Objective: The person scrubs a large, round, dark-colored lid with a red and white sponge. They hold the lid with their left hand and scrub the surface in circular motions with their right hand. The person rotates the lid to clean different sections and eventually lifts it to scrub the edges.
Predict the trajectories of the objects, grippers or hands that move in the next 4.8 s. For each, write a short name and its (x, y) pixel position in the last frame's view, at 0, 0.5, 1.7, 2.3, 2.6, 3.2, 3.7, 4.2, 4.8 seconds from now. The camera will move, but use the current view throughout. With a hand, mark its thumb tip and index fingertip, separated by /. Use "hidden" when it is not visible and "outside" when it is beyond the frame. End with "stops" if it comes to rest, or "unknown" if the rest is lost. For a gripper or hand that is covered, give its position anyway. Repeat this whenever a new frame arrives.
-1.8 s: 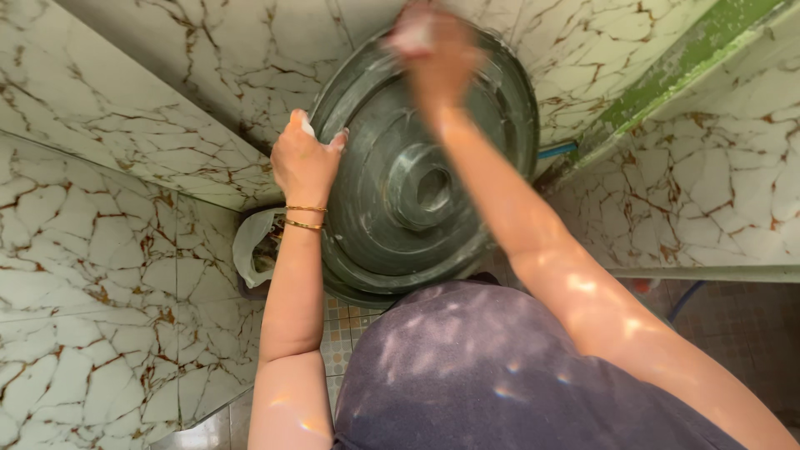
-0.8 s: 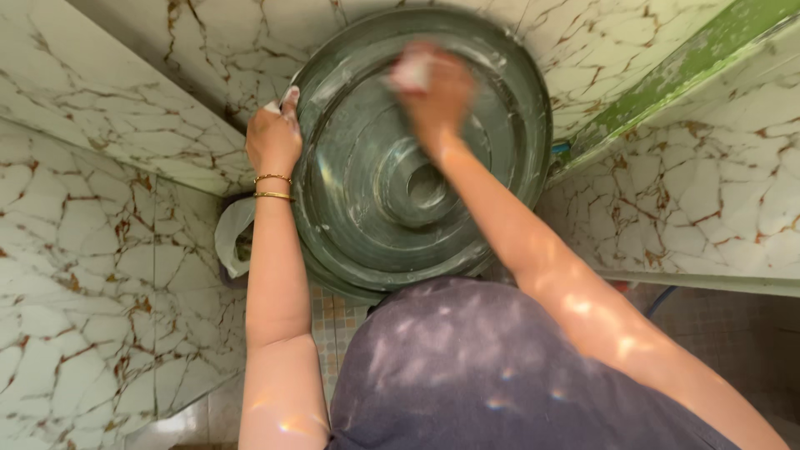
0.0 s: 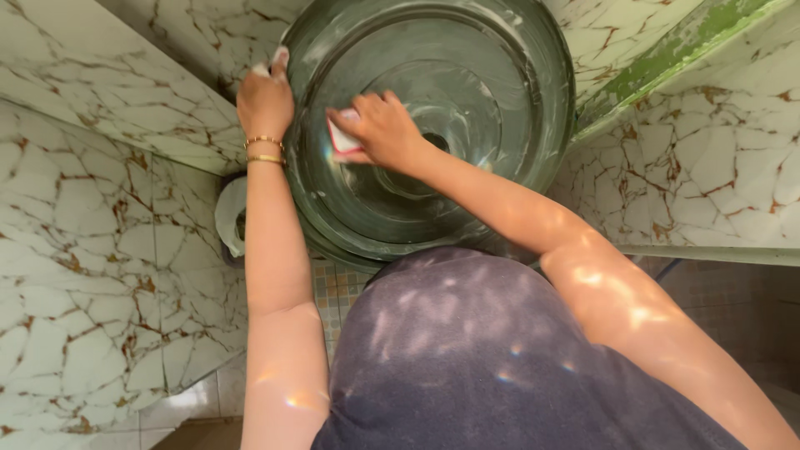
large round dark green lid: (425, 122) (426, 115) (439, 104) (426, 117) (419, 118) (416, 115) (405, 117) (415, 114) (407, 108)
red and white scrub sponge: (346, 135) (348, 125) (359, 189) (476, 128) (355, 100) (527, 75) (524, 98) (477, 119) (425, 142)
left hand: (281, 52)/(278, 84) (276, 57)/(273, 88) (306, 15)/(295, 44) (269, 148)/(289, 180) (265, 149)/(277, 162) (268, 159)/(288, 185) (265, 169)/(285, 192) (275, 175)/(293, 196) (274, 165)/(296, 184)
right hand: (344, 154)/(345, 106) (350, 153)/(345, 111) (374, 222)/(346, 204) (452, 129)/(482, 93) (353, 121)/(352, 90) (497, 84)/(538, 56) (500, 103)/(533, 77) unknown

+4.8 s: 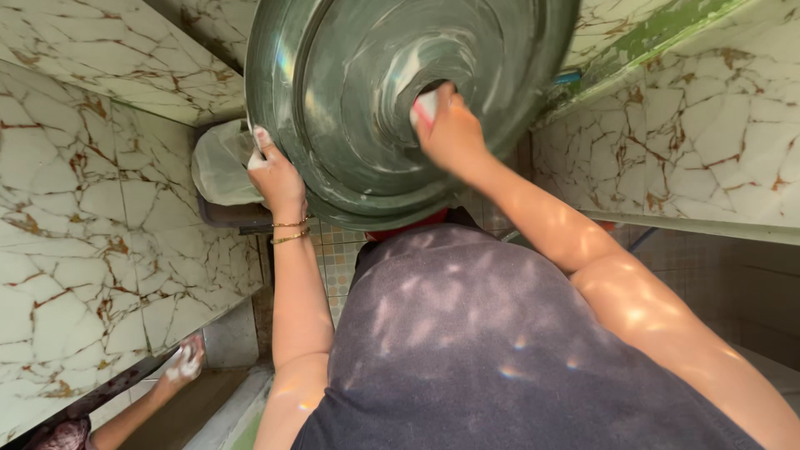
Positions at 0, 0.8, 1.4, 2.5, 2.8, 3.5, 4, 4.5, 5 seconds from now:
large round dark green lid: (410, 69) (407, 56) (410, 68) (428, 67) (419, 74) (427, 68) (425, 73) (429, 80) (441, 82)
red and white scrub sponge: (429, 109) (420, 112) (475, 114) (281, 18) outside outside outside outside outside
left hand: (259, 132)/(285, 153) (255, 124)/(274, 140) (242, 119)/(267, 142) (308, 141)/(285, 138) (310, 149)/(286, 143) (312, 147)/(287, 147) (313, 143)/(263, 144) outside (368, 23)/outside
right hand: (421, 125)/(440, 97) (420, 91)/(434, 83) (458, 126)/(482, 97) (298, 23)/outside outside outside outside outside outside

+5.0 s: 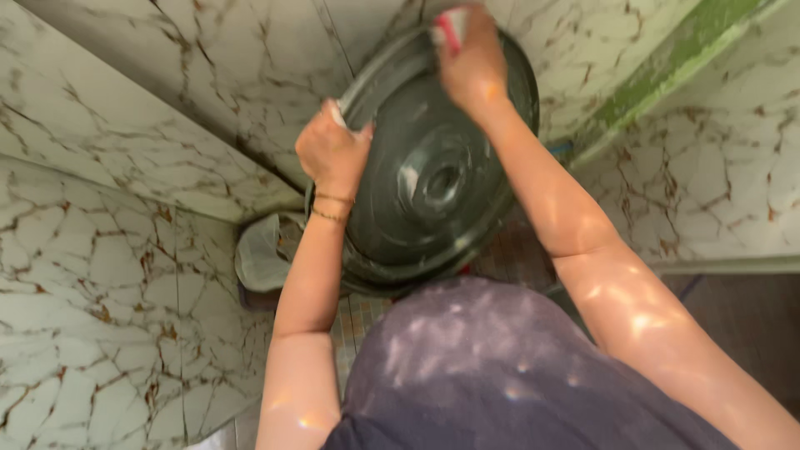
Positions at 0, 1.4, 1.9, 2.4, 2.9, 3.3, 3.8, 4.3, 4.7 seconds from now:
large round dark green lid: (431, 156) (434, 146) (434, 144) (464, 137) (453, 136) (475, 139) (426, 150) (434, 163) (428, 161)
red and white scrub sponge: (451, 29) (409, 52) (532, 136) (520, 69) (510, 60) (365, 146) (378, 75) (365, 101) (453, 80)
left hand: (372, 123)/(342, 110) (349, 164)/(319, 175) (350, 209)/(326, 210) (378, 207)/(365, 209) (332, 197)/(343, 218) (317, 169)/(336, 194) (339, 239)/(327, 240) (339, 128)/(297, 117) (332, 149)/(280, 148)
right hand: (415, 56)/(436, 27) (409, 70)/(428, 41) (552, 88)/(574, 119) (503, 73)/(540, 59) (485, 59)/(524, 48) (364, 157)/(367, 115) (363, 89)/(390, 47) (368, 120)/(373, 82) (432, 89)/(442, 80)

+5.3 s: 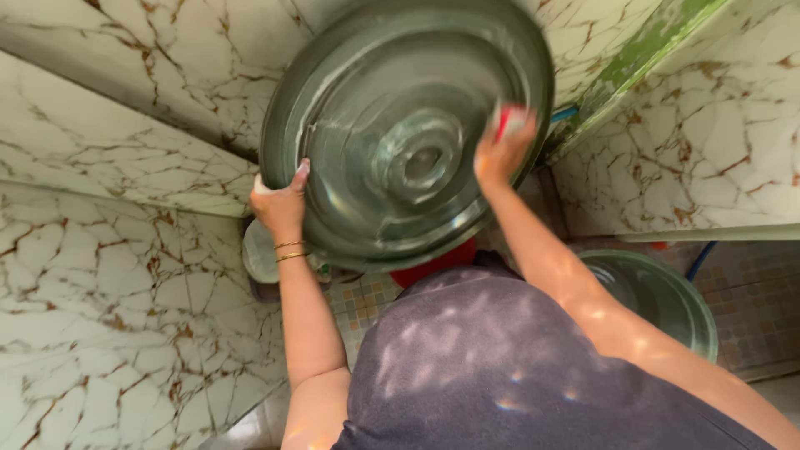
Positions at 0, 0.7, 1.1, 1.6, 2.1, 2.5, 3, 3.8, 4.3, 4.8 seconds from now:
large round dark green lid: (410, 132) (409, 140) (409, 136) (407, 127) (395, 122) (397, 125) (395, 135) (401, 143) (403, 152) (408, 149)
red and white scrub sponge: (510, 122) (446, 113) (398, 177) (351, 130) (473, 171) (473, 173) (478, 151) (389, 100) (370, 133) (369, 155)
left hand: (308, 160)/(280, 166) (310, 158)/(266, 172) (308, 152)/(262, 166) (304, 148)/(257, 163) (296, 145)/(263, 156) (302, 146)/(265, 156) (304, 142)/(250, 154) (319, 108)/(266, 121) (320, 111)/(266, 120) (326, 103)/(280, 113)
right hand: (494, 106)/(541, 96) (426, 138)/(424, 93) (392, 191)/(384, 177) (341, 147)/(351, 113) (466, 177)/(459, 170) (471, 177)/(459, 158) (459, 156)/(466, 124) (397, 128)/(397, 94) (374, 157)/(365, 121) (376, 178)/(357, 159)

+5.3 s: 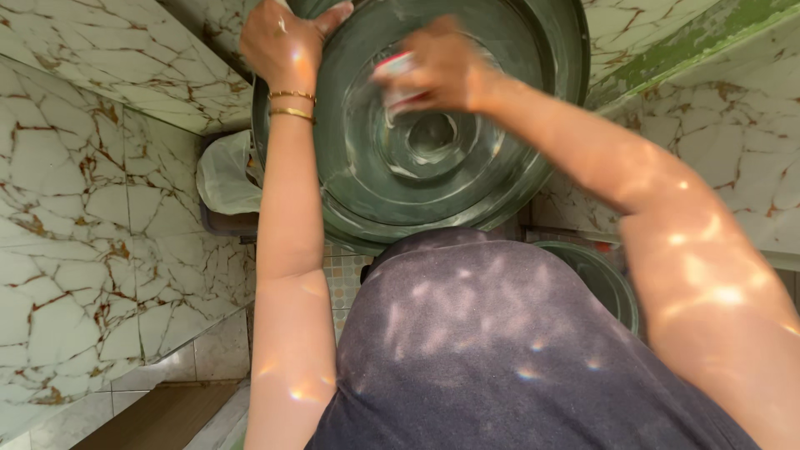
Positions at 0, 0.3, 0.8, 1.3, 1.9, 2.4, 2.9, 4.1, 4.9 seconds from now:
large round dark green lid: (422, 94) (436, 86) (438, 87) (420, 87) (426, 100) (430, 97) (436, 92) (437, 94) (453, 98)
red and white scrub sponge: (400, 79) (403, 56) (354, 120) (438, 11) (459, 64) (465, 44) (443, 44) (483, 11) (543, 39)
left hand: (346, 17)/(286, 28) (334, 18)/(268, 17) (339, 13)/(278, 2) (269, 151)/(278, 169) (292, 18)/(282, 50) outside/(303, 16) outside (312, 38)/(300, 65) (322, 183)/(324, 186)
right hand: (400, 117)/(391, 95) (405, 94)/(390, 72) (367, 139)/(343, 125) (430, 48)/outside (439, 98)/(424, 59) (439, 80)/(427, 54) (423, 87)/(401, 61) (464, 14)/outside (532, 24)/(573, 33)

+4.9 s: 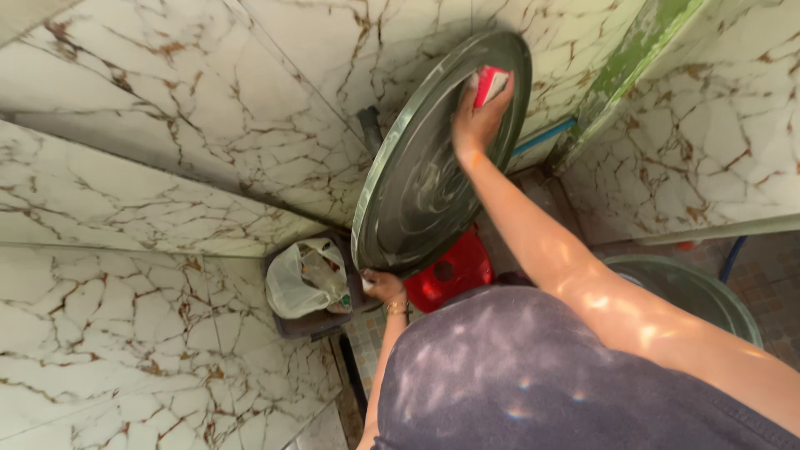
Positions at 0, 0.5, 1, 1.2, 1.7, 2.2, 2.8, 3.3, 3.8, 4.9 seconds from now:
large round dark green lid: (440, 155) (439, 162) (415, 180) (414, 158) (413, 165) (424, 151) (422, 172) (418, 173) (416, 161) (414, 169)
red and white scrub sponge: (490, 86) (387, 120) (482, 62) (365, 67) (404, 65) (404, 61) (404, 82) (335, 124) (502, 101) (413, 105)
left hand: (355, 261)/(360, 262) (358, 228)/(318, 225) (312, 220)/(285, 229) (325, 216)/(305, 235) (333, 236)/(316, 251) (354, 240)/(338, 257) (328, 148)/(276, 148) (326, 153)/(282, 166) (320, 160)/(283, 174) (315, 180)/(285, 198)
right hand: (475, 81)/(514, 71) (366, 134)/(398, 84) (448, 55)/(473, 38) (360, 88)/(385, 58) (390, 83)/(422, 48) (386, 71)/(431, 41) (399, 101)/(407, 66) (345, 132)/(330, 116) (487, 109)/(505, 79) (407, 134)/(399, 114)

